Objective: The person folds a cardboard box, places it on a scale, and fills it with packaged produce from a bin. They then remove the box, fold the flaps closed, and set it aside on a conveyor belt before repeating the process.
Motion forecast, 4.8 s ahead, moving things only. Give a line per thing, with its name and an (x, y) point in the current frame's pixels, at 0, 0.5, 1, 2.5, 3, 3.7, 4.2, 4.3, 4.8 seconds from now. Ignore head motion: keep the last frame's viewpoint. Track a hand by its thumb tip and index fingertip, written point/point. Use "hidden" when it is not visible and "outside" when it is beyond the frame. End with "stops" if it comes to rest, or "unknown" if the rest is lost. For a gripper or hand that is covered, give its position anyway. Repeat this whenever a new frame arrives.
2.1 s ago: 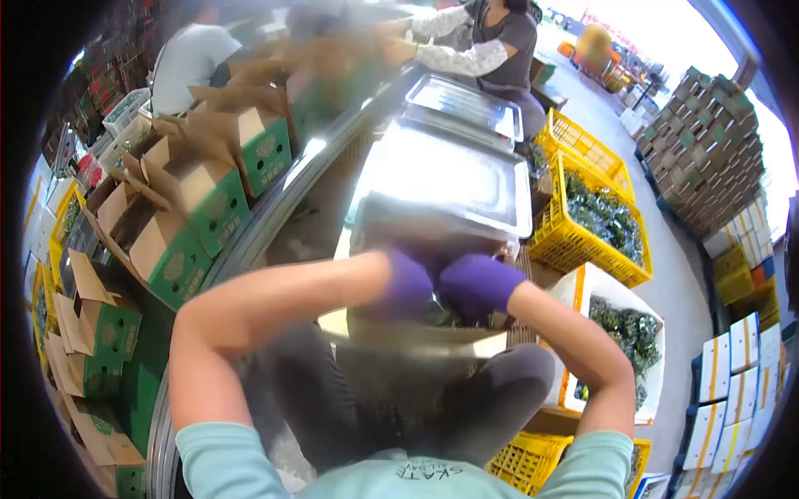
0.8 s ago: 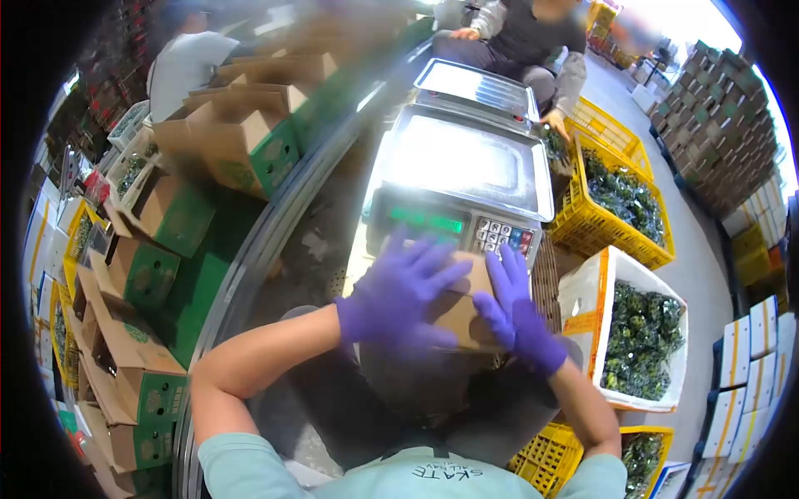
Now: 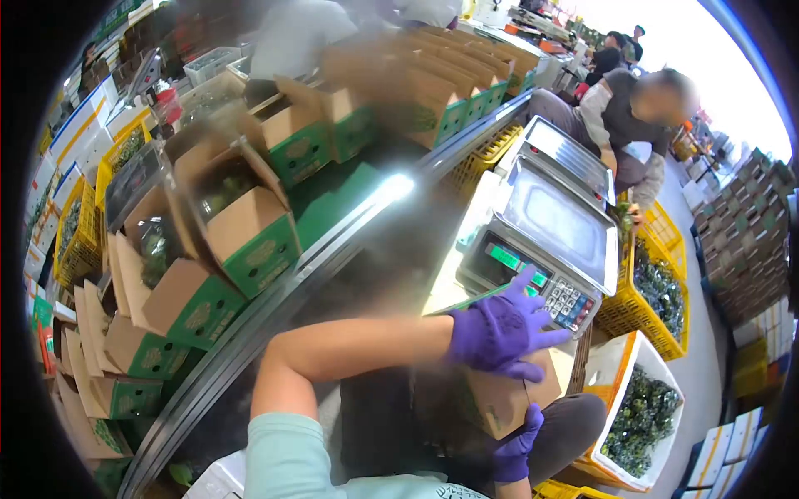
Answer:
brown and green cardboard box: (512, 378) (402, 140) hidden hidden hidden hidden hidden hidden hidden
brown and green cardboard box: hidden hidden hidden (618, 369) (614, 371) (612, 374) (608, 391) (595, 398) (697, 390)
left hand: (540, 376)/(565, 331) (514, 328)/(532, 237) (522, 289)/(535, 220) (602, 410)/(598, 371) (588, 331)/(596, 296) (621, 366)/(654, 321) (577, 409)/(628, 355) (572, 407)/(624, 349) (691, 389)/(703, 346)
right hand: (537, 406)/(515, 384) (514, 226)/(487, 225) (508, 150)/(493, 161) (665, 346)/(674, 335) (652, 388)/(656, 360) (608, 422)/(618, 410) (609, 381)/(647, 333) (607, 378)/(637, 325) (665, 421)/(666, 432)

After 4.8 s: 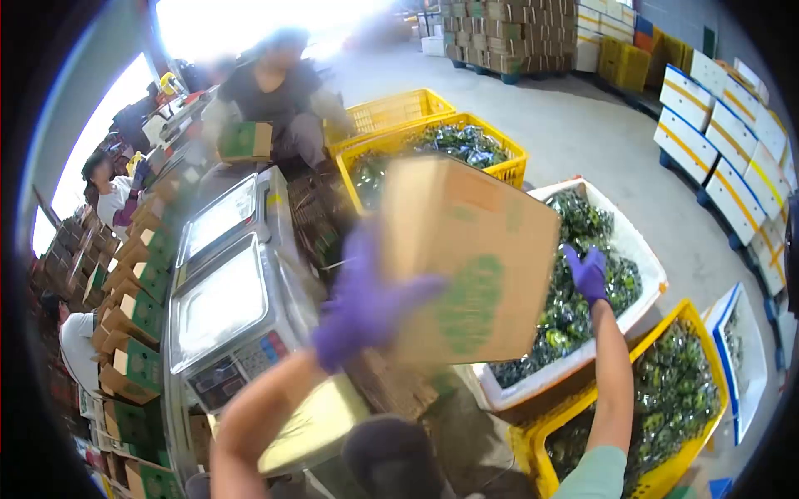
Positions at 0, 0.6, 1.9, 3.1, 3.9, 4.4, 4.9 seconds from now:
brown and green cardboard box: (464, 262) (519, 290) (488, 256) (453, 268) (160, 275) (173, 295) (174, 299)
left hand: (434, 292)/(386, 214) (511, 281)/(475, 258) (423, 272)/(453, 262) (361, 304)/(406, 286) (135, 340)/(157, 320) (162, 371)/(174, 360) (90, 391)/(101, 383)
right hand: (567, 252)/(591, 248) (564, 286)/(576, 287) (530, 293)/(541, 282) (457, 279)/(437, 246) (137, 301)/(140, 287) (163, 344)/(135, 313) (152, 292)/(133, 257)

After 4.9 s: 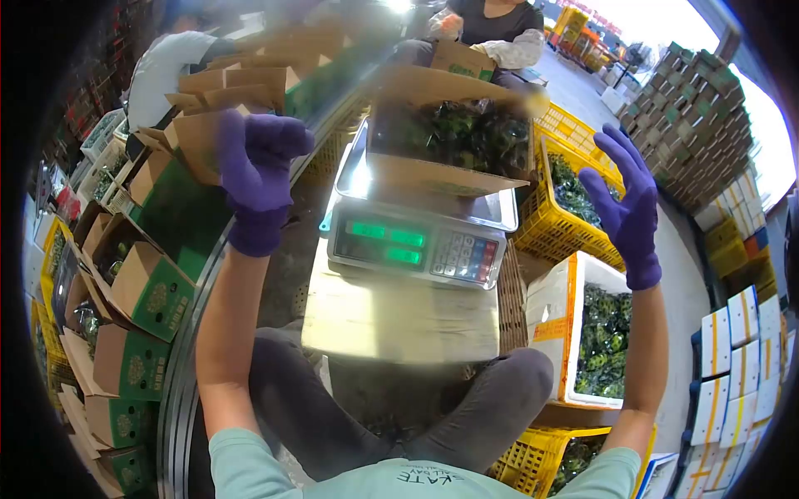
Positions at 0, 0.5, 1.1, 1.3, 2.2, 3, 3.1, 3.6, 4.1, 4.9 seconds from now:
plastic-wrapped green produce: hidden hidden hidden hidden hidden (616, 303) (615, 301) (640, 296) (446, 118) (440, 126)
left hand: (226, 121)/(279, 130) (269, 121)/(317, 141) (300, 136)/(332, 152) (270, 140)/(297, 139) (508, 289)/(523, 253) (504, 281)/(504, 260) (497, 279)/(504, 256) (427, 237)/(437, 194) (396, 198)/(398, 127) (305, 141)/(291, 108)
right hand: (585, 174)/(600, 135) (521, 151)/(536, 113) (520, 139)/(527, 128) (575, 136)/(587, 134) (610, 345)/(623, 334) (605, 308)/(612, 296) (605, 309)/(612, 298) (637, 290)/(647, 285) (494, 160)/(503, 117) (564, 191)/(584, 144)

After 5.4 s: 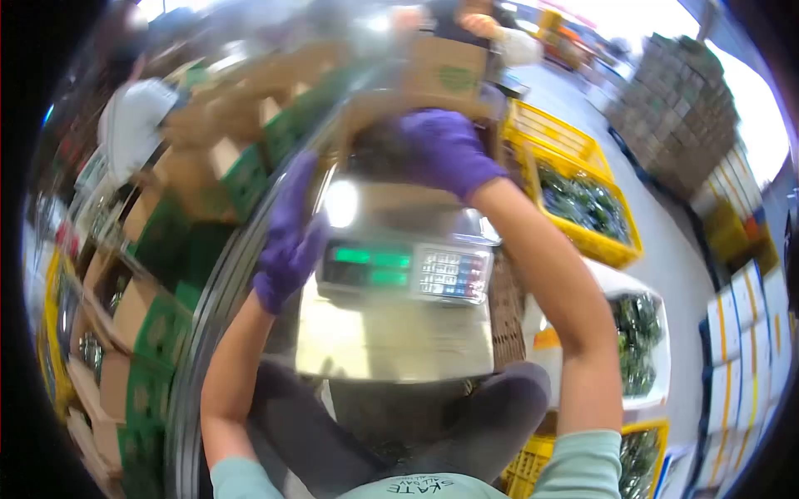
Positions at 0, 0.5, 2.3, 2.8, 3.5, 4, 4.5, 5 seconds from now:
plastic-wrapped green produce: (406, 140) (661, 281) hidden hidden hidden hidden hidden hidden
plastic-wrapped green produce: hidden hidden hidden hidden (672, 402) (415, 149) (392, 173) (394, 158)
left hand: (326, 212)/(307, 157) (268, 178)/(266, 148) unknown
right hand: (408, 147)/(407, 130) (646, 286)/(662, 280) unknown

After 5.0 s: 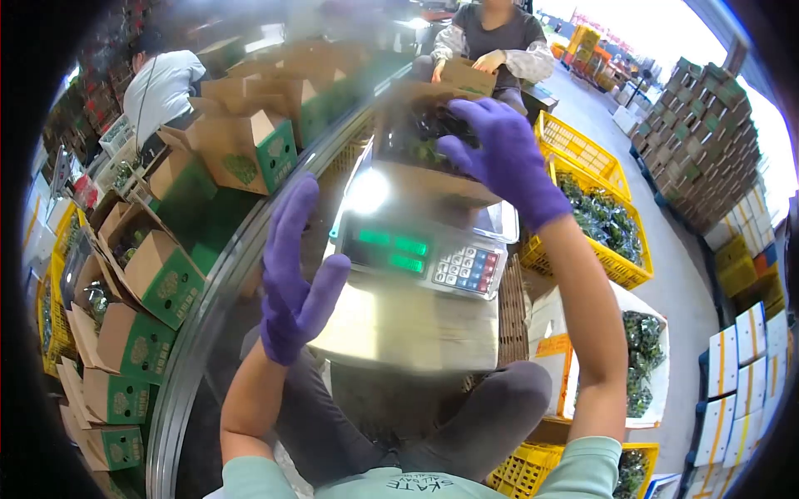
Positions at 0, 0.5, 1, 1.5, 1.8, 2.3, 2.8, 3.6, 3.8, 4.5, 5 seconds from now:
brown and green cardboard box: (439, 147) (439, 147) (439, 147) (439, 147) (439, 147) (448, 141) (404, 339) (398, 341) (395, 340) (382, 343) (394, 342)
plastic-wrapped green produce: (437, 140) (552, 111) (670, 388) (658, 437) hidden hidden hidden hidden hidden hidden hidden
left hand: (339, 257)/(305, 184) (313, 260)/(280, 186) (337, 262)/(306, 188) (295, 187)/(293, 146) (357, 138)/(363, 130) (398, 128)/(400, 128) (339, 317)/(345, 307) (392, 341)/(396, 335) (383, 346)/(387, 338) (396, 327)/(404, 260) (407, 378)/(408, 298)
right hand: (453, 144)/(459, 117) (586, 135)/(587, 109) (673, 393)/(679, 374) (662, 439)/(663, 438) (625, 391)/(650, 370) (490, 189)/(510, 186) (455, 422)/(461, 400) (456, 397)/(470, 378) (480, 376)/(491, 347) (417, 357)/(433, 344) (420, 351)/(441, 322)

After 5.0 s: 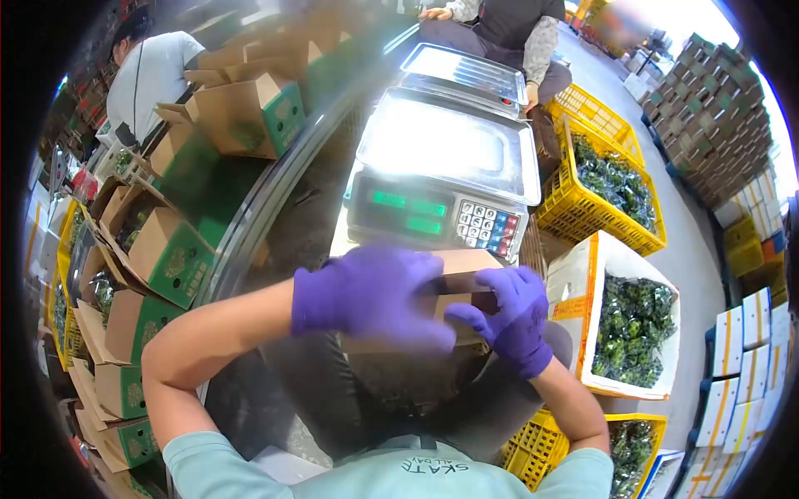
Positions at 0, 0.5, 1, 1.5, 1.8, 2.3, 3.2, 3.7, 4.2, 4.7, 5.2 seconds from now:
brown and green cardboard box: (424, 306) (409, 340) (378, 329) (190, 155) hidden hidden hidden hidden hidden hidden hidden
brown and green cardboard box: hidden hidden hidden hidden hidden (581, 271) (550, 305) (494, 303) (480, 288) (527, 304) (599, 187)
left hand: (442, 344)/(438, 258) (380, 362)/(419, 317) (367, 284)/(344, 203) (135, 196)/(105, 120) (290, 186)/(247, 105) (527, 227)/(538, 155) (512, 381)/(497, 341) (436, 258)/(458, 200) (498, 262)/(534, 207) (481, 363)/(522, 254) (593, 204)/(562, 146)
right hand: (451, 315)/(472, 282) (464, 357)/(490, 320) (460, 353)/(436, 327) (216, 153)/(271, 164) (399, 141)/(406, 122) (589, 291)/(587, 288) (596, 263)/(626, 236) (589, 318)/(596, 313) (543, 341)/(542, 316) (525, 287)/(551, 226) (621, 293)/(645, 281)

